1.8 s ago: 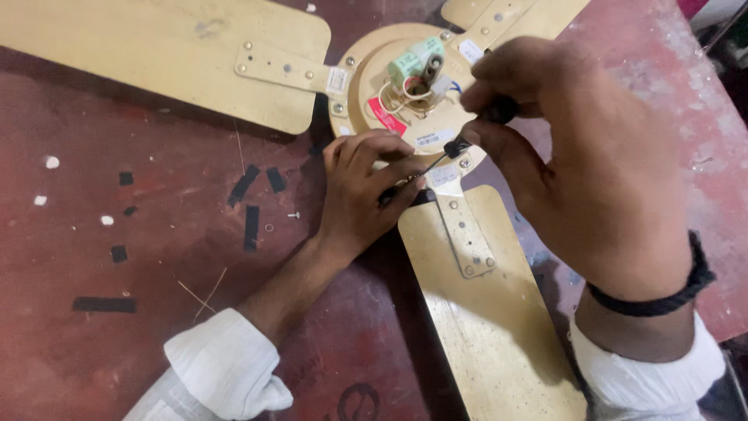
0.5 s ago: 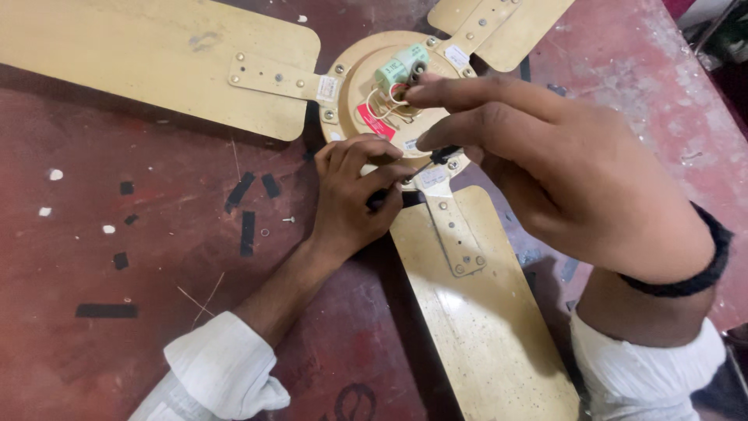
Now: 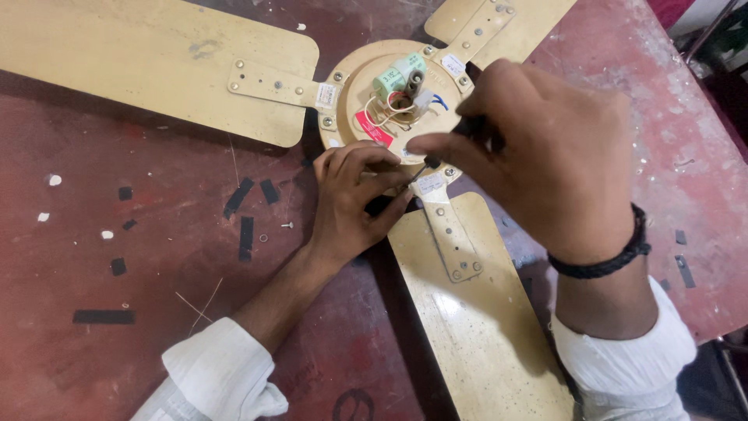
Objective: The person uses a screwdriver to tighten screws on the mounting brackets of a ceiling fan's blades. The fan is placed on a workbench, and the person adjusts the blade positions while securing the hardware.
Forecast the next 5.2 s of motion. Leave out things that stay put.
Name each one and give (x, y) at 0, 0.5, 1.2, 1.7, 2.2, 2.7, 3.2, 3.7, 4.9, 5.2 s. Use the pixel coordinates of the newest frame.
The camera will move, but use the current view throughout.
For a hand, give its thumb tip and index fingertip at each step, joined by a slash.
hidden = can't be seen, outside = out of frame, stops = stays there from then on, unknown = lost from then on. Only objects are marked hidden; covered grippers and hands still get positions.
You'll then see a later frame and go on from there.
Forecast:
black-handled screwdriver: (437, 157) (440, 164) (434, 167) (430, 169) hidden hidden hidden hidden hidden (424, 143)
left hand: (408, 195)/(404, 179) (407, 189)/(401, 181) (408, 188)/(406, 172) (398, 191)/(399, 177) (394, 190)/(395, 179) (391, 191)/(391, 178) (392, 190)/(401, 177) (396, 194)/(406, 180) (404, 193)/(399, 185) (404, 190)/(402, 178)
right hand: (418, 150)/(487, 117) (480, 189)/(444, 140) (417, 165)/(487, 157) (455, 178)/(462, 164) (402, 213)/(409, 160) (411, 191)/(423, 168) (410, 159)/(443, 143) (430, 148)/(475, 169) (414, 166)/(470, 185) (418, 186)/(457, 143)

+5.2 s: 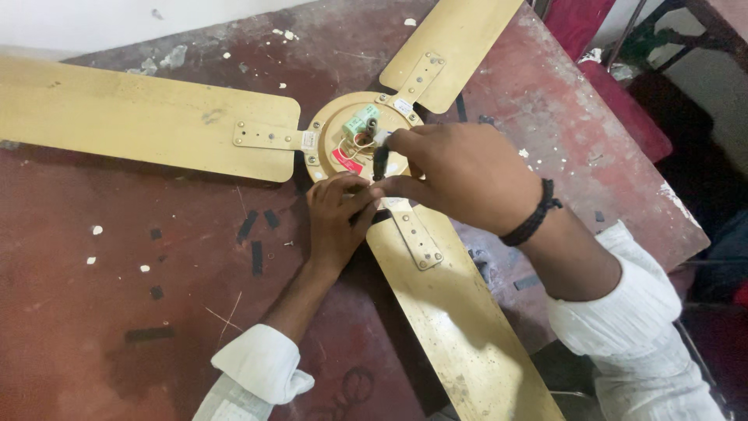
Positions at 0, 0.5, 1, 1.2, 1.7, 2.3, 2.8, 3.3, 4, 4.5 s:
black-handled screwdriver: (380, 161) (375, 174) (379, 175) (384, 186) (393, 169) (378, 175) (380, 164) (379, 159) (379, 171) (382, 159)
right hand: (379, 192)/(404, 159) (381, 184)/(359, 162) (383, 190)/(372, 164) (383, 208)/(381, 178) (386, 184)/(394, 151) (395, 184)/(385, 165) (381, 165)/(376, 143) (383, 163)/(380, 141) (372, 180)/(380, 155) (379, 166)/(395, 149)

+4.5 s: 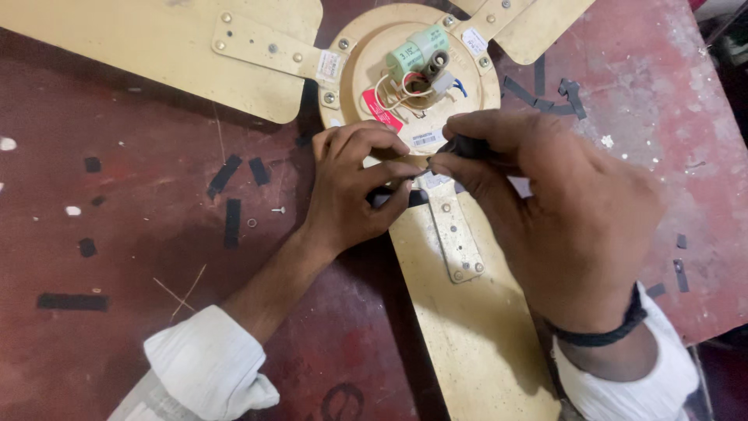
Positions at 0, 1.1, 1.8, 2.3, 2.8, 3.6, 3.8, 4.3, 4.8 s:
black-handled screwdriver: (453, 147) (456, 161) (459, 148) (455, 162) (446, 168) (449, 167) (460, 155) (446, 164) (434, 162)
right hand: (443, 156)/(481, 136) (482, 171)/(464, 130) (477, 142)/(506, 101) (467, 165)/(495, 128) (462, 155)/(485, 115) (455, 182)/(467, 133) (450, 165)/(491, 111) (448, 174)/(439, 108) (420, 186)/(454, 157)

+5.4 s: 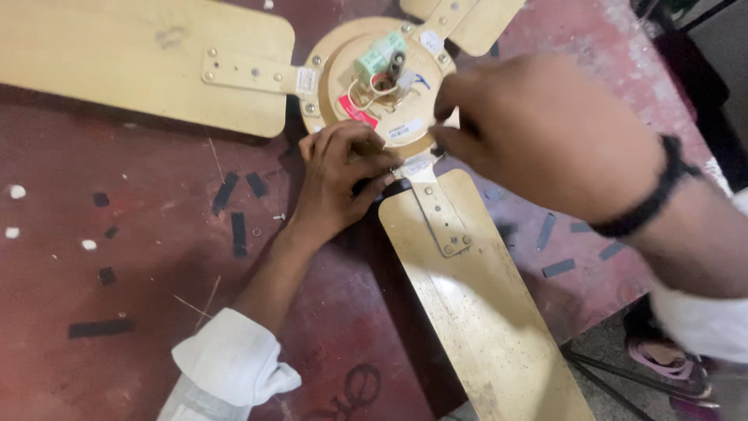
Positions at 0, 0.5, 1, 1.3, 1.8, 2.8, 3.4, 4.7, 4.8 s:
black-handled screwdriver: (436, 152) (404, 156) (404, 151) (404, 148) (403, 140) (430, 138) (402, 130) (405, 248) (393, 252)
left hand: (387, 181)/(395, 160) (388, 176)/(393, 163) (384, 178)/(385, 170) (386, 178)/(378, 168) (382, 175)/(385, 167) (389, 176)/(385, 166) (390, 170)/(386, 161) stops
right hand: (431, 134)/(444, 114) (427, 156)/(457, 144) (418, 185)/(408, 173) (397, 187)/(384, 170) (397, 159)/(453, 109) (413, 152)/(421, 93) (427, 162)/(415, 112) (412, 145)/(394, 126) (436, 156)/(407, 130)

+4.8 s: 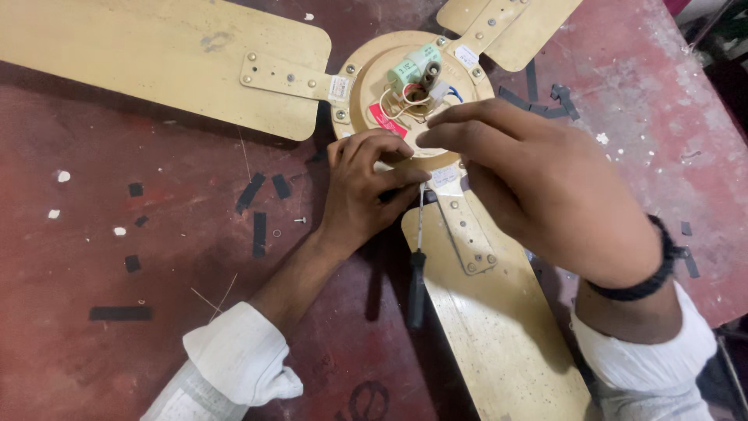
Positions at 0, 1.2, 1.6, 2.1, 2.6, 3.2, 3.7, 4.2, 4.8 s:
black-handled screwdriver: (417, 267) (490, 143) (474, 138) (465, 142) (464, 152) (462, 140) (451, 154) (453, 137) (445, 148)
left hand: (418, 189)/(422, 176) (413, 192)/(422, 170) (418, 191)/(419, 175) (420, 188)/(418, 174) (420, 190)/(417, 176) (421, 186)/(416, 175) (422, 186)/(414, 173) (419, 187)/(414, 172) (367, 155)/(383, 114)
right hand: (472, 170)/(445, 142) (496, 158)/(509, 76) (482, 146)/(488, 82) (491, 146)/(474, 64) (457, 169)/(493, 127) (435, 157)/(497, 130) (470, 150)/(480, 115) (472, 158)/(490, 100) (447, 131)/(478, 102)

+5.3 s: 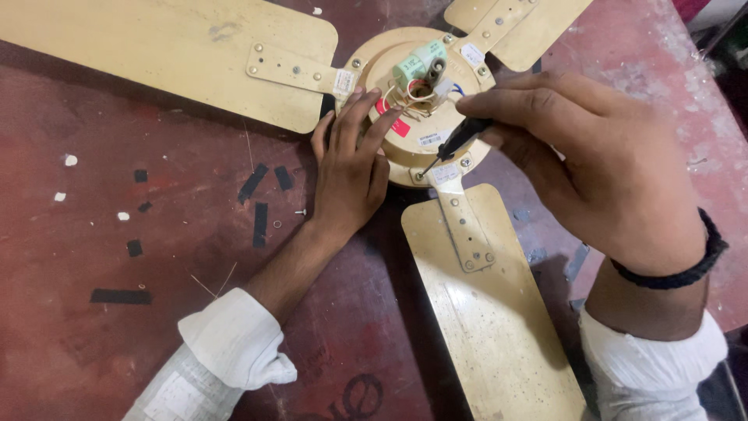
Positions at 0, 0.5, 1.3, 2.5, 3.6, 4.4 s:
black-handled screwdriver: (453, 144) (464, 133) (468, 132) (458, 139) (465, 137) (472, 141)
right hand: (488, 137)/(480, 100) (488, 143)/(471, 92) (467, 138)/(497, 100) (467, 130)/(482, 91) (457, 142)/(506, 131) (503, 148)/(482, 102)

